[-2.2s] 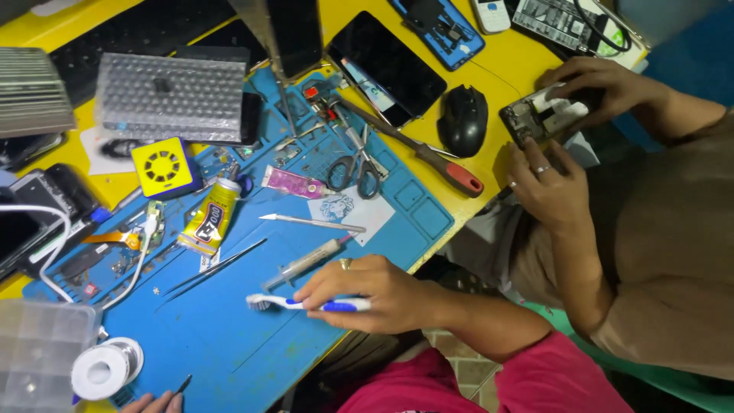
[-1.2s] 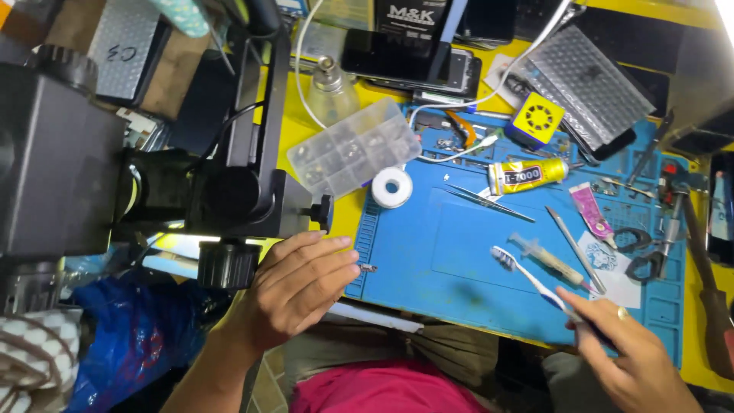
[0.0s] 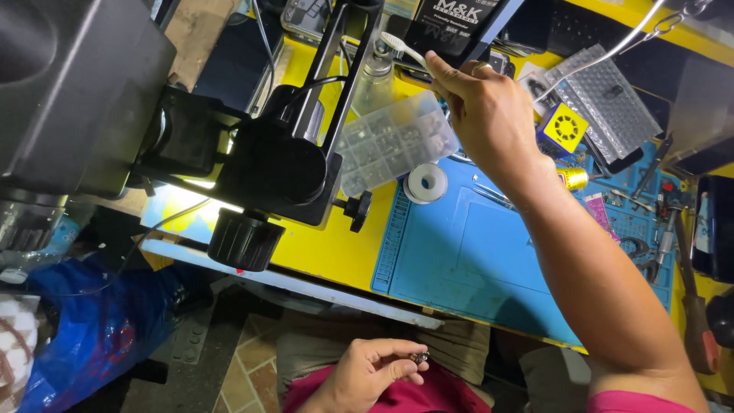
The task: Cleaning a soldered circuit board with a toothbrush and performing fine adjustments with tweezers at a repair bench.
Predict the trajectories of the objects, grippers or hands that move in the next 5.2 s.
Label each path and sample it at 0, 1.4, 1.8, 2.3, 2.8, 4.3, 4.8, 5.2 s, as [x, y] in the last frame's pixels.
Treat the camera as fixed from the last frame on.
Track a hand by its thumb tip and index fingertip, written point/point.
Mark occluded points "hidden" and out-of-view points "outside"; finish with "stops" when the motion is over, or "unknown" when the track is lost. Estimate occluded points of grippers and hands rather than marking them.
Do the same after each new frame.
white and blue toothbrush: [434, 68] [546, 389] [527, 366] [530, 362] [542, 336] [544, 330] [528, 344] [532, 336]
small circuit board: [420, 358] [495, 357] [488, 357] [480, 361] [473, 356] [480, 351] stops
left hand: [414, 367]/[425, 347] [492, 379]/[499, 363] [483, 374]/[493, 353] [478, 378]/[488, 354] [475, 372]/[483, 347] [485, 367]/[493, 343] [478, 368]/[485, 340] [478, 364]/[487, 340]
right hand: [450, 81]/[432, 52] [540, 404]/[543, 390] [534, 375]/[510, 357] [535, 360]/[511, 350] [528, 345]/[511, 340] [532, 335]/[516, 333] [529, 338]/[515, 331] [536, 341]/[510, 333]

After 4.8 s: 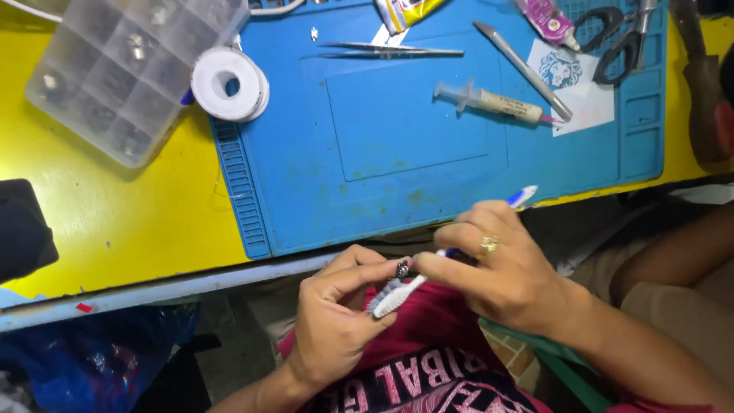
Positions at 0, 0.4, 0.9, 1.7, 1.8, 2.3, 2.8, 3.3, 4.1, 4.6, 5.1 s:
white and blue toothbrush: [452, 252] [453, 241] [476, 218] [490, 215] [468, 237] [460, 230] [490, 206] [462, 234] [460, 222] [453, 228] [466, 193]
small circuit board: [400, 272] [398, 274] [396, 275] [396, 270] [403, 270] [401, 265] [393, 263] [398, 263] [394, 260] [396, 260] [385, 261]
left hand: [405, 298]/[404, 263] [402, 295]/[403, 264] [407, 291]/[408, 262] [403, 286]/[403, 257] [408, 289]/[406, 257] [404, 290]/[403, 256] [400, 279]/[398, 252] [400, 284]/[398, 250] [400, 283]/[398, 253] [401, 280]/[398, 248] [396, 272]/[395, 243]
right hand: [451, 245]/[433, 241] [453, 253]/[429, 244] [457, 244]/[441, 234] [481, 224]/[457, 223] [466, 243]/[444, 235] [451, 243]/[433, 234] [481, 213]/[446, 209] [459, 239]/[427, 230] [451, 227]/[428, 221] [446, 232]/[429, 222] [445, 222]/[429, 212]

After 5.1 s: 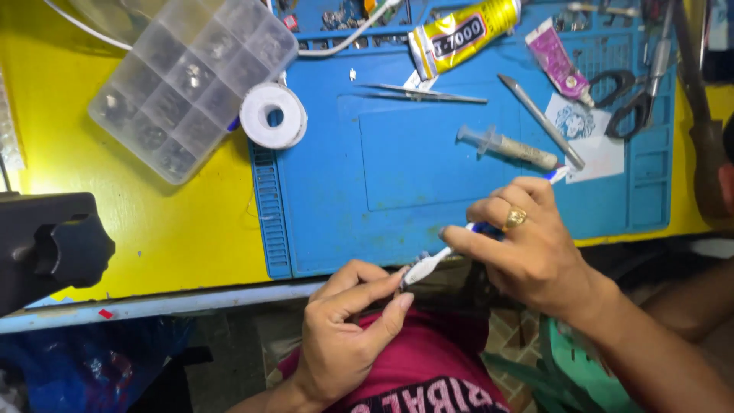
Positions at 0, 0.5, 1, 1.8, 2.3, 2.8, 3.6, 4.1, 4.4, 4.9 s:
white and blue toothbrush: [481, 228] [464, 238] [474, 211] [473, 213] [477, 207] [477, 221] [476, 198] [466, 225] [477, 194] [482, 224]
small circuit board: [399, 287] [405, 272] [397, 276] [391, 270] [394, 269] [398, 266] [393, 268] [397, 265] [389, 268] [395, 259]
left hand: [409, 298]/[410, 271] [406, 286]/[407, 256] [408, 278]/[409, 250] [402, 277]/[405, 246] stops
right hand: [459, 255]/[443, 243] [457, 244]/[437, 235] [459, 218]/[438, 221] [454, 221]/[437, 218] [443, 234]/[439, 226] [455, 224]/[441, 217] [444, 222]/[438, 219] [437, 229]/[435, 220] [451, 207]/[445, 207] [452, 244]/[444, 221]

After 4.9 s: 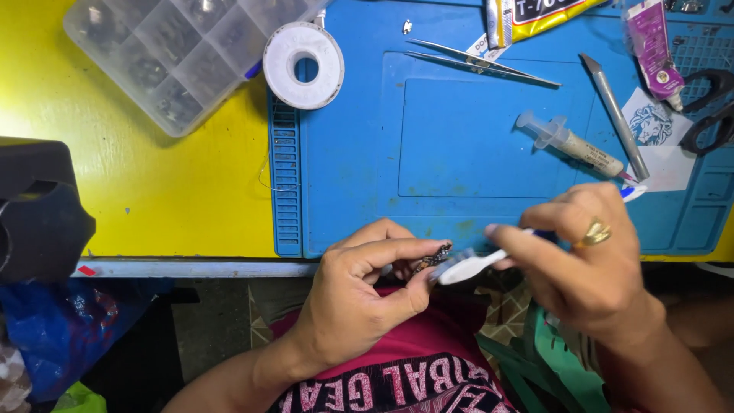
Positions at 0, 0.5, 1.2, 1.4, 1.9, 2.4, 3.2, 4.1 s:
white and blue toothbrush: [539, 236] [537, 214] [527, 206] [527, 204] [544, 230] [543, 213] [551, 194] [666, 108]
left hand: [435, 277]/[446, 244] [433, 274]/[438, 241] [434, 276]/[437, 244] [433, 272]/[438, 241] [435, 273]/[444, 243] [436, 275]/[445, 242] [432, 269]/[437, 236] [427, 262]/[431, 246]
right hand: [500, 253]/[492, 224] [491, 231]/[487, 213] [480, 227]/[481, 213] [478, 231]/[478, 214] [502, 232]/[498, 218] [485, 237]/[488, 219] [514, 201]/[505, 199] [667, 107]/[673, 66]

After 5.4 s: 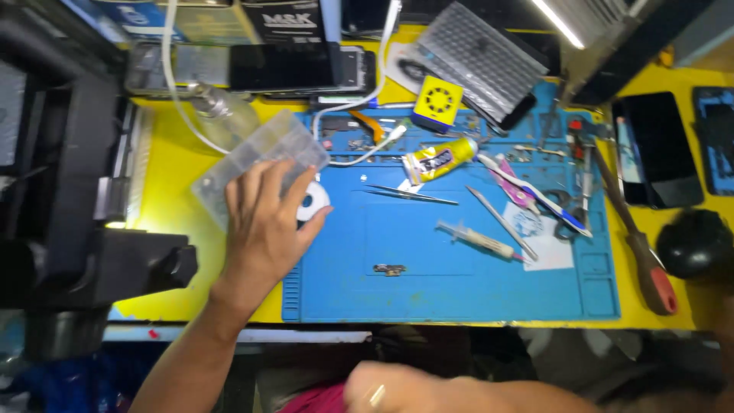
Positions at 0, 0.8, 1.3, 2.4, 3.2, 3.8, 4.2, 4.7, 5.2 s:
clear plastic compartment box: [259, 170] [253, 176] [223, 205] [226, 215] stops
white solder wire spool: [310, 201] [305, 204] [288, 217] stops
black syringe tube with white label: [342, 100] [342, 100] hidden [441, 274] [469, 251] [435, 259] [385, 280] [359, 276] [357, 268]
small blue cap: [373, 103] [373, 103] hidden [402, 270] [370, 217] [399, 230] [424, 241] stops
left hand: [326, 212]/[314, 172] [325, 220]/[309, 161] [292, 242]/[275, 194] [412, 275]/[400, 266] [385, 220]/[373, 215] [384, 250]/[389, 228] [373, 290]/[408, 279] [340, 289]/[339, 271] [335, 282]/[320, 267]
right hand: [514, 318]/[498, 310] [396, 146]/[398, 141] [360, 118]/[340, 91] [423, 277]/[438, 270] [467, 249]/[484, 236] [419, 270]/[432, 251] [395, 294]/[387, 263] [409, 249]/[409, 230] [434, 197]/[436, 191]

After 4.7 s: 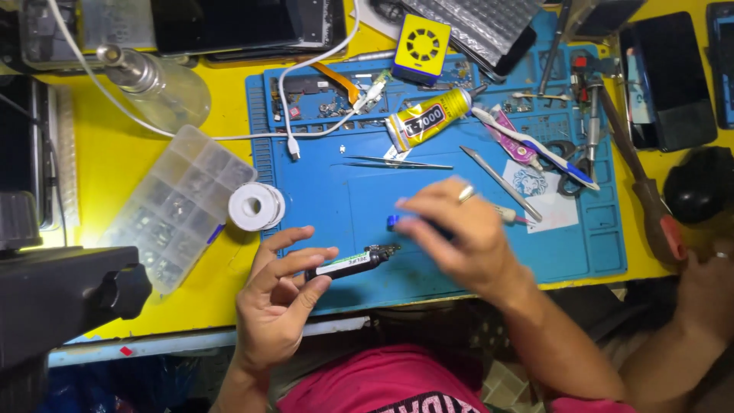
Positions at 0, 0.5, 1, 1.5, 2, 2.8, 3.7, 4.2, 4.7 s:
black syringe tube with white label: [345, 265] [342, 255] [351, 266] [373, 299] stops
metal tweezers: [400, 163] [405, 157] [496, 257] [493, 270] [474, 268] [474, 269] stops
left hand: [326, 281]/[321, 263] [320, 272]/[300, 259] [328, 281]/[306, 263] [353, 303]/[337, 276] [357, 302]/[339, 278] [359, 303]/[338, 284] [357, 305]/[334, 293] stops
right hand: [399, 228]/[397, 206] [422, 163]/[423, 156] [474, 265]/[475, 251] [467, 287]/[470, 267] [449, 281]/[451, 263] [448, 283]/[453, 267] [448, 284]/[452, 266] [445, 284]/[448, 265] [443, 284]/[447, 270]

